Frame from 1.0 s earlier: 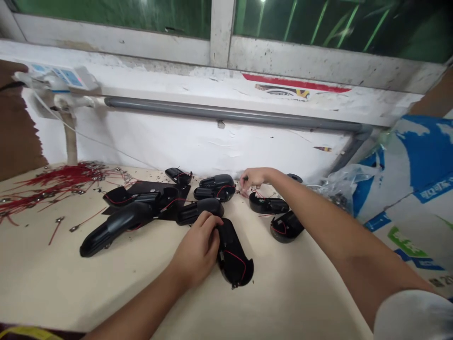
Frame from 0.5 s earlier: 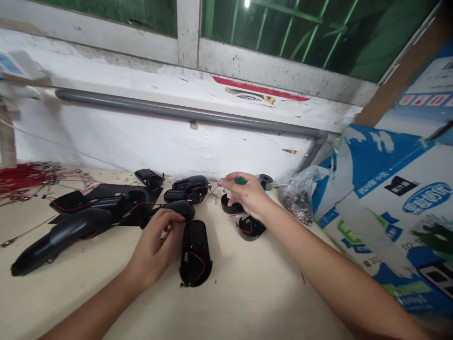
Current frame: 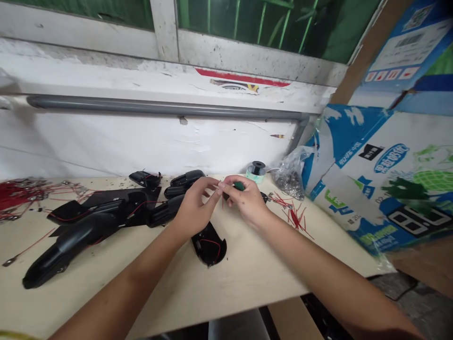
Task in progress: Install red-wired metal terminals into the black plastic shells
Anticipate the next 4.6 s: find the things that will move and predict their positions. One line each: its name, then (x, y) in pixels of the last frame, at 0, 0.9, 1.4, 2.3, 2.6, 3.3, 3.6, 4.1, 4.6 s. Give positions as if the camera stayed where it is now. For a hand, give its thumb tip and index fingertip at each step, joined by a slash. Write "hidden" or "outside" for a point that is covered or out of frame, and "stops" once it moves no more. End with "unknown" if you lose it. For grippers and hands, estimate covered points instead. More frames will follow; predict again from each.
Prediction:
black plastic shell: (208, 244) (208, 244) (208, 244) (208, 244) (208, 244) (208, 244) (208, 247) (215, 223) (215, 223)
green-handled tool: (239, 186) (223, 197) (223, 200) (227, 196) (226, 198) (225, 227) (221, 227) (227, 216) (233, 204)
red-wired metal terminal: (221, 192) (215, 205) (216, 208) (211, 201) (209, 201) (201, 205) (202, 206) (211, 205) (213, 211)
left hand: (224, 189)/(224, 188) (218, 205)/(218, 207) (218, 209)/(219, 211) (220, 204)/(216, 201) (218, 202)/(216, 205) (201, 207)/(201, 210) (202, 206)/(202, 209) (211, 202)/(211, 204) (213, 208)/(216, 213)
right hand: (220, 184)/(222, 185) (217, 201)/(221, 204) (216, 203)/(222, 213) (220, 195)/(224, 205) (219, 196)/(222, 204) (218, 229)/(218, 233) (211, 235)/(212, 235) (220, 205)/(223, 213) (220, 206)/(224, 208)

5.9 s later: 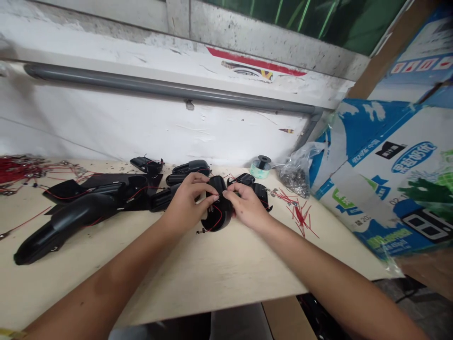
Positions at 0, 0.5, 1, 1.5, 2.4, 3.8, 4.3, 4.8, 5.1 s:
black plastic shell: (217, 209) (219, 199) (211, 198) (214, 205) stops
green-handled tool: (231, 199) (229, 200) (227, 201) (225, 206) (226, 205) (224, 207) (234, 198) stops
red-wired metal terminal: (216, 198) (218, 193) (221, 188) (223, 192) (221, 191) (221, 193) (217, 196) (224, 192) (224, 193)
left hand: (217, 195)/(218, 196) (215, 188)/(217, 184) (213, 190)/(214, 185) (217, 195)/(218, 187) (218, 197)/(219, 188) (219, 199)/(218, 188) (216, 194)/(219, 187) (217, 197)/(222, 193) (216, 197)/(221, 193)
right hand: (222, 192)/(226, 197) (225, 187)/(227, 193) (222, 188)/(225, 185) (217, 191)/(223, 197) (218, 192)/(228, 199) (216, 192)/(227, 201) (218, 197)/(215, 197) (222, 196)/(219, 202) (220, 197)/(218, 203)

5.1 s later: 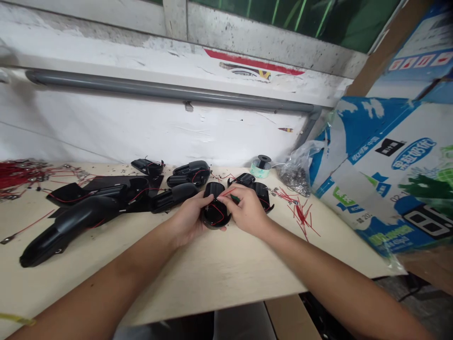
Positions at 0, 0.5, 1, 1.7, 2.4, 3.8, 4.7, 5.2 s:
black plastic shell: (214, 208) (210, 197) (210, 202) (214, 206) (216, 203) (213, 218) (217, 229) (217, 229)
green-handled tool: (234, 200) (234, 188) (225, 201) (223, 208) (228, 202) (229, 202) (226, 191) (226, 193)
red-wired metal terminal: (225, 193) (223, 180) (220, 190) (222, 195) (223, 190) (213, 193) (212, 186) (212, 186)
left hand: (217, 198)/(222, 194) (208, 190)/(213, 187) (215, 194)/(216, 190) (218, 198)/(217, 189) (218, 193)/(211, 182) (213, 200)/(214, 205) (217, 190)/(215, 196) (218, 190)/(216, 195)
right hand: (221, 197)/(219, 203) (233, 185)/(228, 183) (219, 189)/(223, 199) (218, 194)/(222, 206) (223, 189)/(232, 202) (217, 196)/(225, 208) (219, 192)/(220, 197) (218, 194)/(219, 200)

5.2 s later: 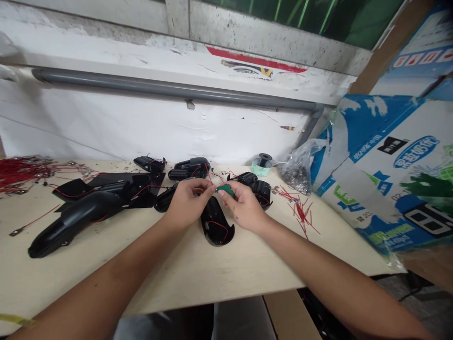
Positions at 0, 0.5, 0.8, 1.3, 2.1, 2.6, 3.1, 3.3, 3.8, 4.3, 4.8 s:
red-wired metal terminal: (212, 183) (212, 183) (213, 184) (214, 184) (213, 185) (215, 189) (217, 205) (217, 204) (217, 197) stops
left hand: (218, 187)/(216, 192) (221, 187)/(218, 193) (219, 185)/(215, 192) (222, 189)/(217, 196) (222, 190)/(218, 198) (223, 191)/(219, 199) (218, 210)/(216, 217) (216, 211)/(213, 216) (217, 201)/(215, 206) (218, 204)/(216, 208) (218, 203)/(222, 201)
right hand: (218, 190)/(220, 197) (219, 190)/(220, 197) (224, 185)/(224, 187) (223, 186)/(226, 199) (219, 188)/(223, 198) (219, 189)/(223, 197) (222, 194)/(223, 188) (222, 203)/(225, 208) (219, 198)/(224, 205) (219, 198)/(221, 202) (219, 196)/(222, 201)

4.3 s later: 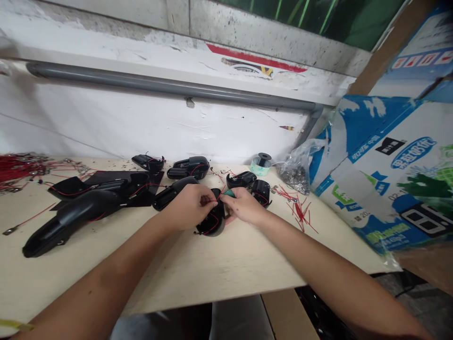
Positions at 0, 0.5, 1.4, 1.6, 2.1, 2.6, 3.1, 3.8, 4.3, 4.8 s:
black plastic shell: (212, 216) (212, 213) (209, 215) (211, 214) (209, 214) (209, 216) (211, 213) (213, 213) (215, 197) (215, 196)
green-handled tool: (229, 194) (230, 193) (230, 194) (229, 194) (229, 194) (229, 194) (231, 193) (231, 194) (235, 186) (230, 186)
red-wired metal terminal: (217, 201) (219, 199) (218, 197) (217, 195) (216, 191) (213, 189) (213, 194) (218, 202) (223, 184) (227, 177)
left hand: (217, 203)/(215, 207) (217, 202)/(222, 200) (211, 199)/(220, 200) (222, 206)/(217, 205) (221, 186)/(218, 188) (219, 197)/(217, 200) (217, 200)/(215, 204) (220, 202)/(219, 207) (212, 178)/(211, 183) (216, 186)/(218, 182)
right hand: (218, 197)/(220, 201) (219, 195)/(221, 200) (218, 196)/(221, 201) (218, 197)/(218, 201) (217, 197)/(221, 202) (216, 196)/(223, 201) (219, 197)/(224, 200) (219, 197)/(224, 201) (223, 184)/(232, 194) (229, 178)/(229, 186)

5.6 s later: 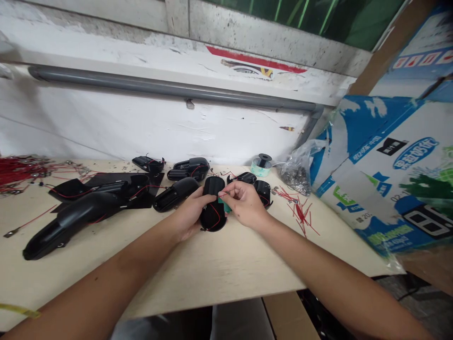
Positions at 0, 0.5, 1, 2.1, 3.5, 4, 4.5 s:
black plastic shell: (213, 205) (212, 207) (212, 207) (227, 209) hidden hidden hidden
black plastic shell: (176, 195) (176, 195) (176, 195) (176, 195) (179, 191) (181, 190) (194, 172)
green-handled tool: (225, 205) (226, 209) (224, 210) (253, 243) hidden hidden hidden
left hand: (220, 197)/(221, 187) (220, 200)/(221, 192) (220, 202)/(220, 194) (229, 201)/(234, 190) (181, 203)/(177, 180) (186, 198)/(184, 177) (200, 179)/(199, 169)
right hand: (218, 193)/(223, 195) (217, 196)/(224, 199) (218, 195)/(222, 199) (236, 217)/(240, 233) unknown

